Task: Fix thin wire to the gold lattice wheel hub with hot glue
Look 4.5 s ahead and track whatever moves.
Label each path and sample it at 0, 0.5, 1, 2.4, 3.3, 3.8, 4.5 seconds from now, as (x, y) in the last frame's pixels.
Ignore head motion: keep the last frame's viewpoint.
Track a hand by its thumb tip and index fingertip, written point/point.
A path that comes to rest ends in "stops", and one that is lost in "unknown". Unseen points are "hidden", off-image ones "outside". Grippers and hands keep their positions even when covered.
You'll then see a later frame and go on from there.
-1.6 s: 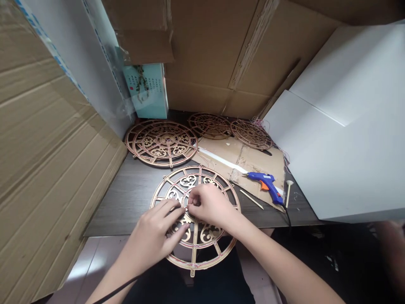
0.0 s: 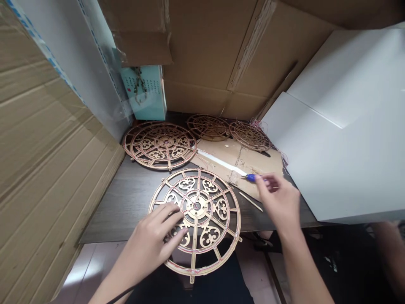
blue hot glue gun: (259, 180) (263, 181) (238, 190) (216, 203) (232, 198) (255, 182) (253, 182)
left hand: (181, 228)/(186, 217) (178, 231)/(185, 216) (178, 233)/(184, 215) (171, 224)/(185, 218) (180, 238)/(188, 222) (184, 250)/(184, 227) (190, 259)/(191, 229)
right hand: (257, 178)/(259, 182) (256, 186)/(267, 188) (234, 200)/(238, 203) (222, 217)/(220, 202) (234, 211)/(237, 207) (248, 190)/(259, 194) (247, 190)/(258, 195)

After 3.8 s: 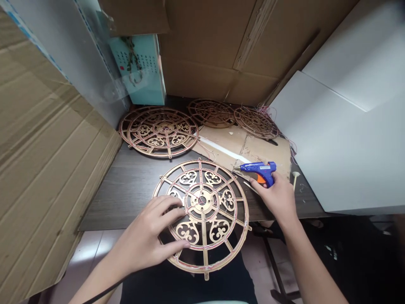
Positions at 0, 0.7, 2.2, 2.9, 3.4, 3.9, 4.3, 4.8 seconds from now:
gold lattice wheel: (202, 205) (204, 203) (212, 203) (213, 204) (213, 204) (210, 210) (203, 213) (201, 212)
left hand: (184, 239)/(185, 216) (191, 247)/(192, 218) (202, 251)/(199, 215) (197, 258)/(199, 217) (203, 253)/(201, 221) (191, 263)/(195, 223) outside/(195, 227) (166, 257)/(194, 231)

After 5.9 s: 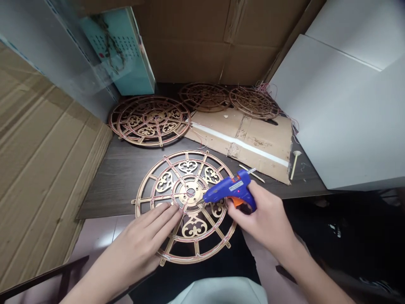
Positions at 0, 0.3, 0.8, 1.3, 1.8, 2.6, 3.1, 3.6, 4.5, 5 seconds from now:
blue hot glue gun: (232, 190) (221, 195) (219, 197) (218, 198) (219, 200) (226, 198) (280, 147) (278, 147) stops
right hand: (234, 201)/(237, 198) (229, 208)/(229, 205) (227, 209)/(226, 206) (228, 210)/(226, 207) (229, 210)/(228, 209) (230, 209)/(231, 203) (270, 155)/(277, 161) unknown

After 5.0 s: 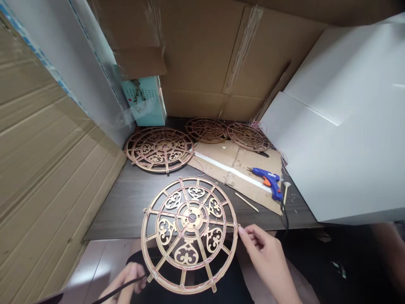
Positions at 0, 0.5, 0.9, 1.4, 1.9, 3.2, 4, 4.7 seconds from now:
gold lattice wheel: (192, 223) (191, 223) (185, 232) (177, 228) (169, 223) (162, 228) (161, 231) (158, 229)
right hand: (237, 230)/(241, 243) (240, 241)/(244, 256) (220, 270)/(224, 281) unknown

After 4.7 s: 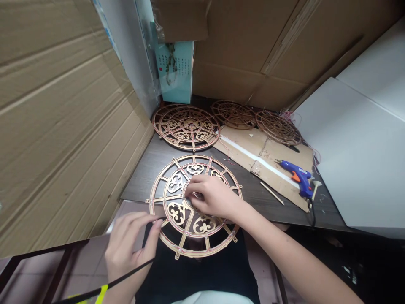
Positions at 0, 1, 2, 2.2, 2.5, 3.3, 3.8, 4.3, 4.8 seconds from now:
gold lattice wheel: (196, 198) (206, 200) stops
left hand: (159, 224)/(161, 222) (174, 206)/(182, 199) (173, 201)/(178, 202) (174, 200)/(179, 201) (174, 200)/(178, 201) (173, 200)/(179, 201) (174, 200)/(182, 201) (176, 199)/(183, 200) (177, 201)/(192, 200)

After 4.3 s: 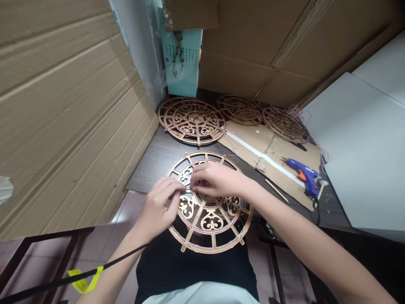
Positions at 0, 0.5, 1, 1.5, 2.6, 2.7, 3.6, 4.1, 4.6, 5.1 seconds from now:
left hand: (180, 191)/(187, 193) (181, 194)/(195, 193) (180, 191)/(191, 194) (181, 192)/(193, 192) (160, 199)/(172, 192) (154, 205)/(160, 200) (171, 201)/(174, 199) (189, 197)/(199, 191) (193, 202)/(205, 190) (192, 205)/(203, 187)
right hand: (196, 188)/(194, 192) (198, 187)/(196, 189) (201, 188)/(201, 195) (198, 189)/(198, 192) (199, 189)/(204, 188) (199, 189)/(205, 188) (207, 195)/(196, 191) (207, 195)/(199, 190) (207, 195)/(200, 194) (207, 196)/(201, 195)

